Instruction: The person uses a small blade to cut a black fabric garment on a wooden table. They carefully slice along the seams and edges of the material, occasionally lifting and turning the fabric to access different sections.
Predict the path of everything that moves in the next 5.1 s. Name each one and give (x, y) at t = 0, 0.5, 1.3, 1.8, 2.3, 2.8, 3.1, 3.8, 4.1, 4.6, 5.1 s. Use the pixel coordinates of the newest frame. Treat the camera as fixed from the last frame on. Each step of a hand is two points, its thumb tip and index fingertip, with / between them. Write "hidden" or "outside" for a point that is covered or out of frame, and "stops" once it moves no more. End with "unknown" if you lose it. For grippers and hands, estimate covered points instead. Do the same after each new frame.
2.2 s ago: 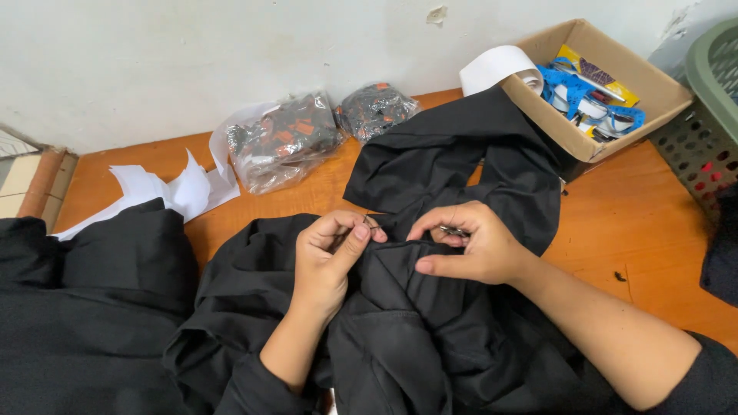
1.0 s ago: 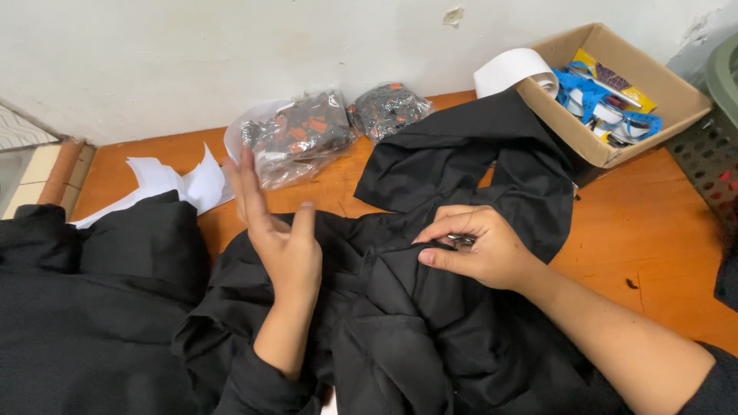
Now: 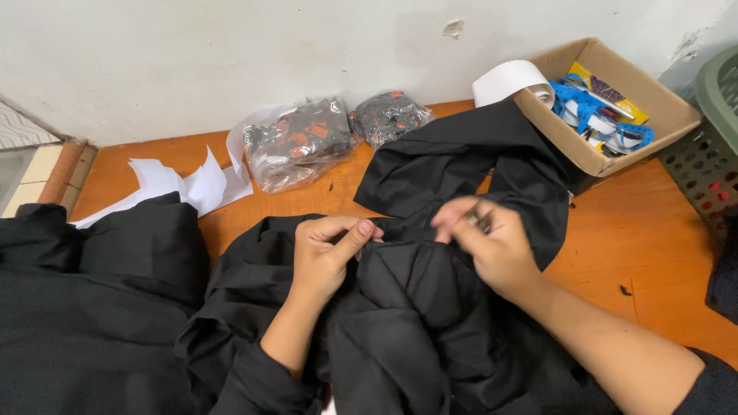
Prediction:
small metal thread snips: (477, 222) (468, 244) (482, 246) (465, 260) (447, 262) (454, 255) (448, 262) (454, 261) (449, 262) (443, 268) (444, 271)
left hand: (373, 219)/(380, 236) (373, 219)/(378, 234) (369, 216)/(376, 234) (401, 260)/(406, 236) (399, 258)/(404, 238) (400, 260)/(405, 241) (401, 260)/(406, 244) (402, 261)/(405, 247) (400, 264)/(409, 239) (415, 281)/(413, 255) (413, 275)/(410, 250)
right hand: (447, 214)/(437, 215) (434, 232)/(426, 232) (441, 248)/(443, 255) (461, 233)/(477, 253) (443, 233)/(463, 255) (455, 216)/(481, 258) (448, 222)/(479, 260) (456, 222)/(489, 266) (447, 224)/(478, 260) (439, 235)/(464, 262) (445, 239)/(466, 261)

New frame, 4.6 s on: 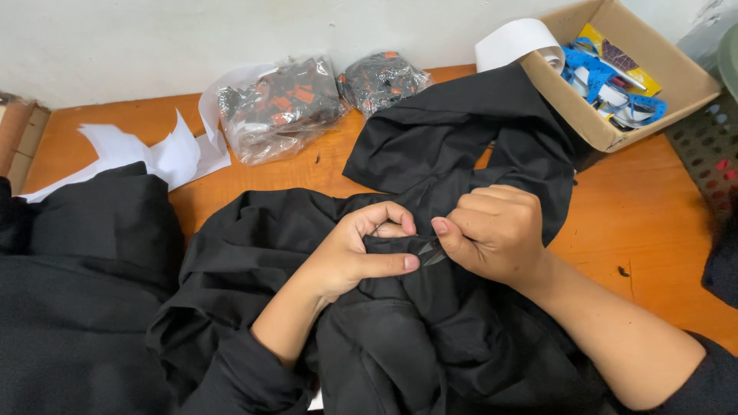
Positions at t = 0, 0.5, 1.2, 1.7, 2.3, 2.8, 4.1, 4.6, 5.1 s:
small metal thread snips: (443, 249) (445, 253) (444, 251) (441, 251) (442, 253) (443, 255) (466, 213) (468, 213) (474, 238)
left hand: (411, 262)/(409, 233) (409, 255)/(406, 227) (407, 253)/(402, 229) (407, 250)/(402, 228) (408, 250)/(401, 229) (417, 255)/(409, 224) (414, 254)/(415, 252) (417, 271)/(410, 226) (406, 245)/(403, 227)
right hand: (440, 213)/(466, 242) (448, 219)/(468, 242) (447, 215)/(476, 247) (444, 214)/(474, 243) (441, 214)/(478, 247) (446, 213)/(479, 247) (425, 237)/(428, 233) (427, 236)/(428, 231) (422, 242)/(420, 228)

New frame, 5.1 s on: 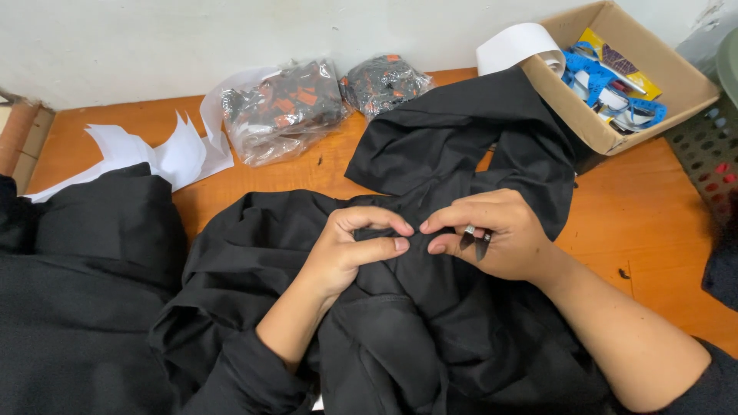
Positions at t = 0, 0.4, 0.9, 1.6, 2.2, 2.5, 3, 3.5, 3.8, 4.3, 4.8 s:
small metal thread snips: (475, 237) (460, 232) (442, 241) (441, 241) (444, 245) (444, 245) (447, 237) (450, 232) (471, 208) (477, 214) (523, 190)
left hand: (408, 244)/(405, 227) (414, 263)/(417, 227) (412, 256)/(415, 224) (412, 255)/(415, 224) (412, 259)/(415, 228) (412, 257)/(415, 228) (413, 255)/(417, 230) (413, 240)/(417, 229) (395, 214)/(414, 215) (409, 257)/(414, 237) (425, 250)/(425, 237)
right hand: (424, 241)/(422, 227) (476, 251)/(434, 222) (435, 243)/(438, 231) (438, 237)/(442, 234) (437, 237)/(444, 239) (439, 239)/(442, 241) (444, 234)/(446, 234) (442, 232)/(440, 220) (491, 202)/(447, 199) (434, 239)/(439, 224) (487, 166)/(464, 183)

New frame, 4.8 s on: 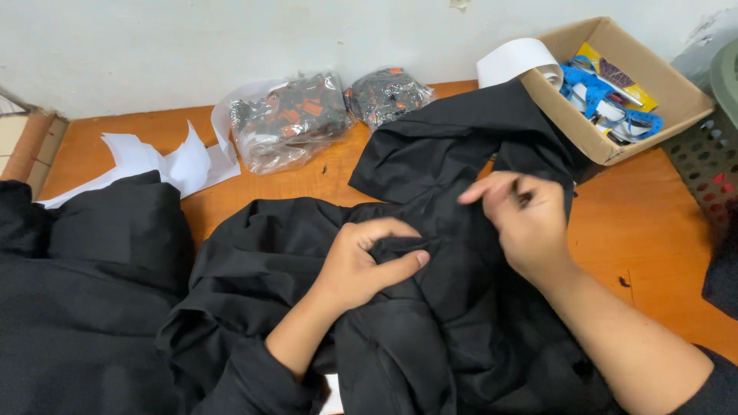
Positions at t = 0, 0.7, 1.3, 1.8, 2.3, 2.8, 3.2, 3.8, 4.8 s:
small metal thread snips: (521, 197) (514, 194) (460, 246) (470, 266) (454, 253) (462, 272) (461, 241) (505, 219) (456, 245)
left hand: (426, 255)/(426, 243) (417, 266)/(418, 233) (418, 251)/(417, 230) (425, 273)/(422, 242) (415, 254)/(415, 240) (428, 254)/(431, 238) (417, 247)/(423, 238) (425, 244)/(427, 230) (431, 260)/(434, 242)
right hand: (486, 174)/(464, 191) (473, 188)/(467, 187) (413, 264)/(421, 235) (430, 251)/(435, 257) (418, 253)/(423, 238) (430, 244)/(430, 244) (428, 248)/(431, 244) (519, 255)/(466, 208) (465, 204)/(488, 249)

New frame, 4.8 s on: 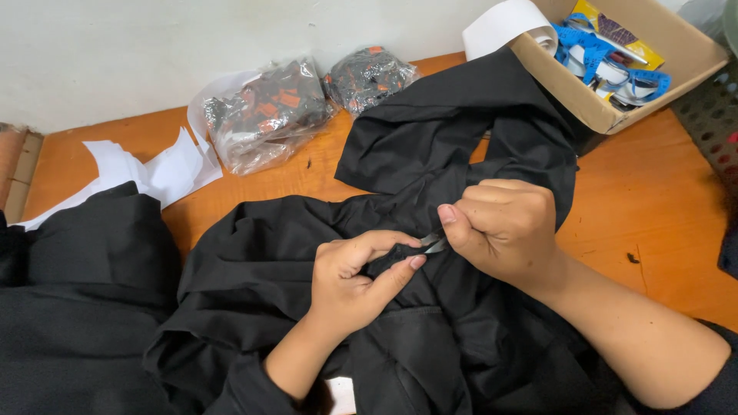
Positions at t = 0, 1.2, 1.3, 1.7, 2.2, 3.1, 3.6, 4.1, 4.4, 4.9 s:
small metal thread snips: (443, 241) (441, 242) (442, 242) (441, 242) (437, 243) (433, 245) (431, 242) stops
left hand: (418, 258)/(419, 238) (417, 260)/(418, 241) (418, 258)/(419, 239) (418, 260)/(419, 243) (418, 257)/(417, 240) (418, 257)/(417, 239) (417, 252)/(416, 238) (417, 254)/(414, 240) (413, 257)/(410, 243) (410, 253)/(404, 242)
right hand: (448, 196)/(479, 242) (444, 196)/(482, 247) (445, 195)/(484, 249) (442, 195)/(480, 248) (442, 197)/(478, 251) (441, 199)/(476, 250) (439, 198)/(474, 249) (442, 199)/(469, 251) stops

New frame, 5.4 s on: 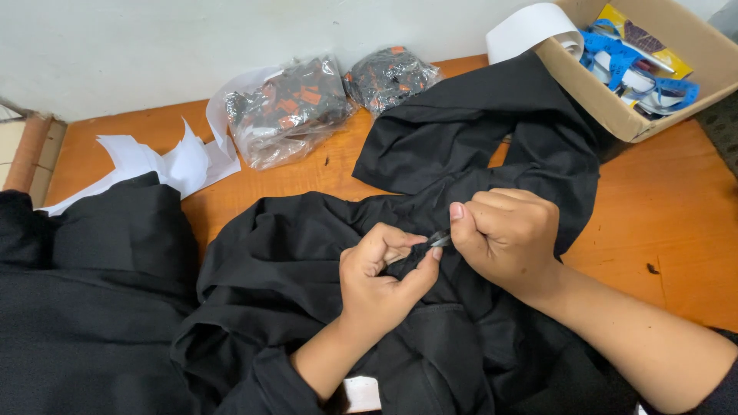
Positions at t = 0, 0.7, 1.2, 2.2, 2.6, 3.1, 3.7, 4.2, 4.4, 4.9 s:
black fabric garment: (421, 258) (419, 262) (419, 258) (420, 258) (420, 259) (421, 261) (414, 262) (410, 269) stops
small metal thread snips: (446, 237) (449, 242) (446, 240) (444, 240) (467, 229) (453, 242) (460, 238) (468, 245) (465, 257) (459, 257)
left hand: (433, 249)/(426, 238) (437, 251)/(429, 239) (432, 247)/(427, 233) (430, 246)/(423, 237) (434, 248)/(429, 230) (403, 236)/(413, 242) (433, 255)/(438, 244) (449, 269)/(455, 280) (449, 275)/(452, 286) (448, 280)/(450, 291)
right hand: (460, 196)/(488, 248) (464, 199)/(492, 250) (460, 197)/(489, 249) (456, 195)/(489, 252) (470, 180)/(498, 239) (462, 200)/(488, 251) (474, 194)/(503, 245) (465, 202)/(492, 240) (459, 219)/(490, 250) (454, 218)/(495, 250)

